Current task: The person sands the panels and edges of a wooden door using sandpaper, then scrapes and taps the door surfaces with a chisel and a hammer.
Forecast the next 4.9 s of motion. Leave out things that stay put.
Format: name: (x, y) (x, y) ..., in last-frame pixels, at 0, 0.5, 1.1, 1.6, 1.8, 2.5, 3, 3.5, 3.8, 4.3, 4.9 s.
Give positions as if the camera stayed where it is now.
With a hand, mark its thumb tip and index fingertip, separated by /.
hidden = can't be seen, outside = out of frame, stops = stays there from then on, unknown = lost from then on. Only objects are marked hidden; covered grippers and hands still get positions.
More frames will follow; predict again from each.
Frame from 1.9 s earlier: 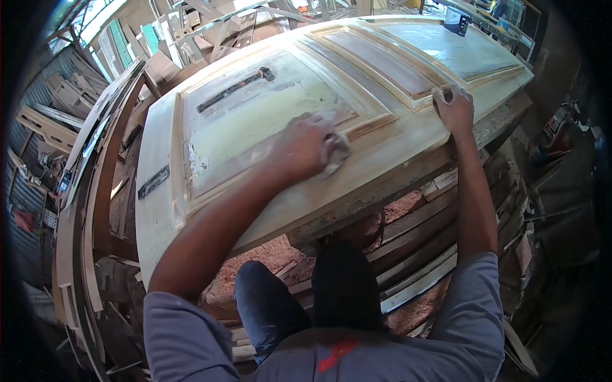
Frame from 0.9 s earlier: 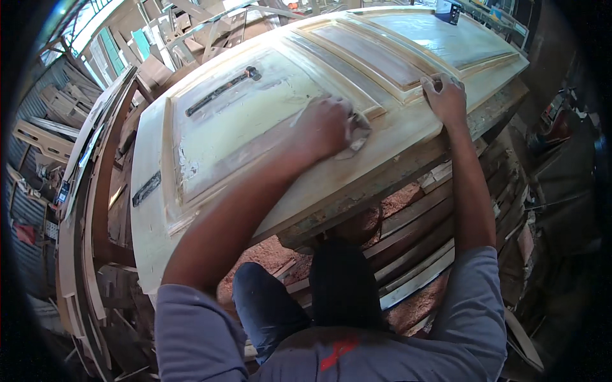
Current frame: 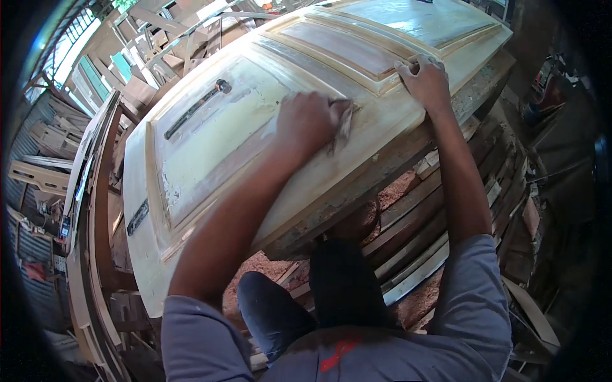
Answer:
crumpled stained rag: (341, 122) (335, 134) (345, 127) (345, 134) (348, 131) (359, 127) (351, 134) (298, 170) (195, 245) (185, 251) (231, 287)
small folded sandpaper piece: (413, 67) (408, 67) (411, 67) (412, 67) (412, 67) (409, 65) (414, 68) (417, 69) (420, 63) (424, 65) (187, 271)
left hand: (345, 101)/(325, 113) (335, 113)/(317, 122) (342, 105)/(321, 110) (339, 113)/(324, 116) (339, 115)/(325, 116) (343, 109)/(333, 110) (335, 119)/(330, 118) (286, 155)/(280, 150) (188, 240)/(181, 232) (177, 248)/(172, 242) (191, 273)/(188, 261)
right hand: (398, 65)/(413, 63) (399, 64)/(414, 63) (398, 65)/(412, 66) (402, 64)/(415, 64) (398, 66)/(412, 64) (397, 63)/(410, 61) (402, 66)/(415, 66) (404, 68)/(415, 64) (407, 60)/(417, 58) (415, 67)/(423, 58) (235, 268)/(220, 267)

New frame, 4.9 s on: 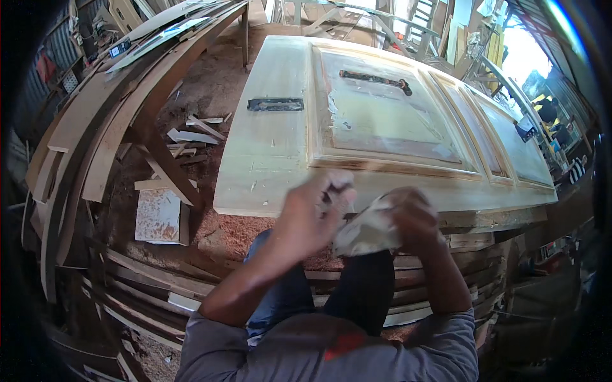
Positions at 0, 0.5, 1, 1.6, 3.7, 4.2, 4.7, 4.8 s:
crumpled stained rag: (367, 232) (329, 167) (345, 166) (366, 175) (356, 170) (412, 182) (437, 181) (415, 177)
left hand: (349, 198)/(341, 184) (271, 171)/(252, 145) (272, 180)/(252, 149) (277, 179)/(255, 149) (276, 185)/(255, 152) (272, 187)/(254, 151) (266, 181)/(249, 150) (263, 177)/(248, 149)
right hand: (383, 220)/(383, 210) (345, 192)/(335, 162) (351, 186)/(356, 176) (376, 182)/(365, 163) (344, 189)/(348, 179) (410, 190)/(401, 183) (436, 189)/(429, 182) (415, 190)/(409, 183)

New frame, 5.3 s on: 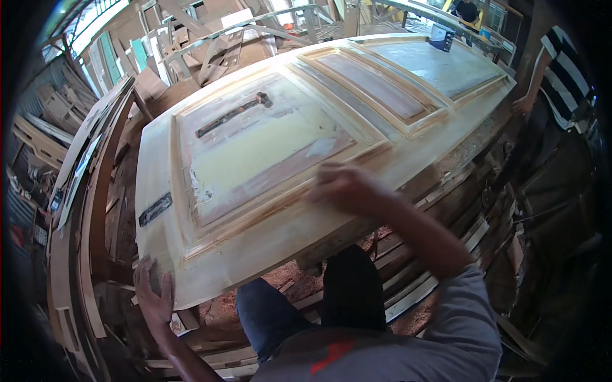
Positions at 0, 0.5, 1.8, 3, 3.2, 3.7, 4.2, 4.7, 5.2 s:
crumpled stained rag: (319, 183) (370, 166) (353, 167) (365, 170) (359, 159) (360, 161) (361, 160) (361, 163) (359, 168)
right hand: (323, 197)/(313, 199) (374, 170)/(361, 162) (352, 184)/(343, 163) (365, 181)/(364, 162) (360, 176)/(355, 162) (364, 172)/(360, 149) (364, 171)/(360, 148) (365, 172)/(361, 148) (364, 178)/(361, 154)

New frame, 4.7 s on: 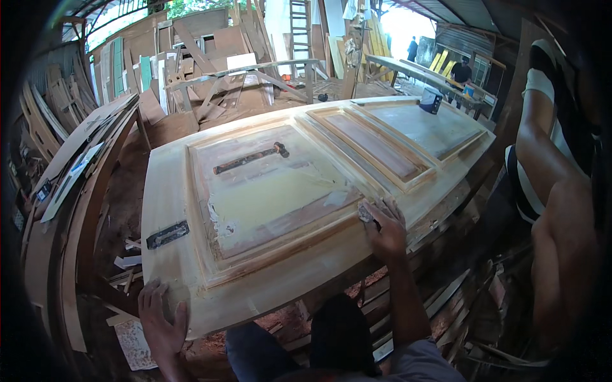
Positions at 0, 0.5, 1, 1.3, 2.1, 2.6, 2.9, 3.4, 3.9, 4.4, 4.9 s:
crumpled stained rag: (366, 214) (365, 219) (369, 209) (377, 209) (323, 226) (281, 239) (279, 248) (211, 281) (275, 246) (265, 263) (373, 208)
left hand: (181, 308)/(163, 290) (180, 313)/(161, 293) (183, 304)/(166, 285) (180, 310)/(163, 292) (186, 309)/(166, 286) (196, 315)/(174, 285) (201, 319)/(176, 287) unknown
right hand: (370, 222)/(367, 202) (368, 227)/(367, 207) (367, 218)/(362, 205) (379, 213)/(375, 198) (324, 242)/(312, 225) (293, 257)/(278, 243) (291, 255)/(274, 237) (229, 295)/(210, 278) (274, 271)/(259, 254) (286, 267)/(266, 249) (364, 218)/(356, 207)

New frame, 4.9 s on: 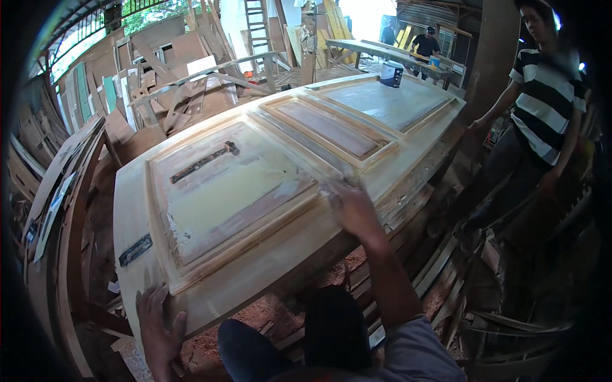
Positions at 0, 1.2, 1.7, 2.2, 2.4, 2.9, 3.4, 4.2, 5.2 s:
crumpled stained rag: (331, 193) (383, 166) (368, 168) (352, 163) (356, 165) (354, 166) (352, 180) (345, 196) (363, 166)
small folded sandpaper piece: hidden hidden hidden hidden hidden hidden hidden (347, 232) (364, 154)
left hand: (183, 320)/(163, 291) (180, 313)/(163, 292) (180, 310)/(163, 288) (177, 315)/(164, 292) (178, 316)/(166, 292) (182, 320)/(166, 298) (193, 335)/(174, 311) (352, 228)/(341, 223) (377, 155)/(369, 152)
right hand: (322, 205)/(313, 195) (382, 166)/(384, 159) (364, 171)/(374, 166) (351, 161)/(355, 154) (356, 165)/(359, 153) (348, 165)/(360, 161) (346, 177)/(356, 173) (340, 190)/(350, 185) (362, 168)/(355, 167)

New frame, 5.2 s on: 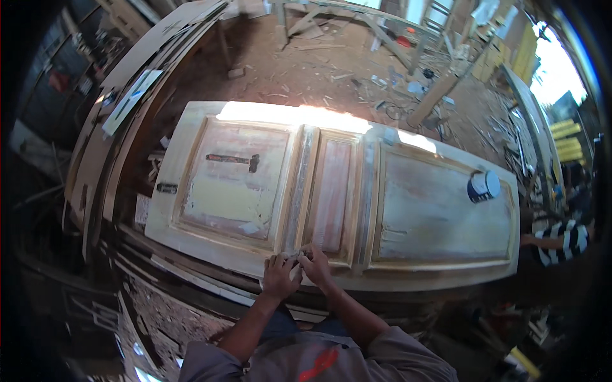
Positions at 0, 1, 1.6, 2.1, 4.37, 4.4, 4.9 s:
crumpled stained rag: (305, 254) (362, 219) (361, 222) (356, 221) (357, 181) stops
small folded sandpaper piece: (291, 260) (288, 255) (287, 258) (288, 246) (299, 135) (301, 134) (306, 128)
left hand: (296, 268)/(296, 261) (293, 255)/(286, 254) (291, 257)/(284, 256) (291, 245)/(287, 245) (307, 141)/(303, 141) (304, 133)/(301, 134) (310, 128)/(307, 129)
right hand: (299, 256)/(302, 248) (341, 229)/(348, 211) (340, 229)/(345, 211) (335, 232)/(339, 214) (333, 194)/(350, 170) (330, 194)/(347, 170) (331, 195)/(346, 174)

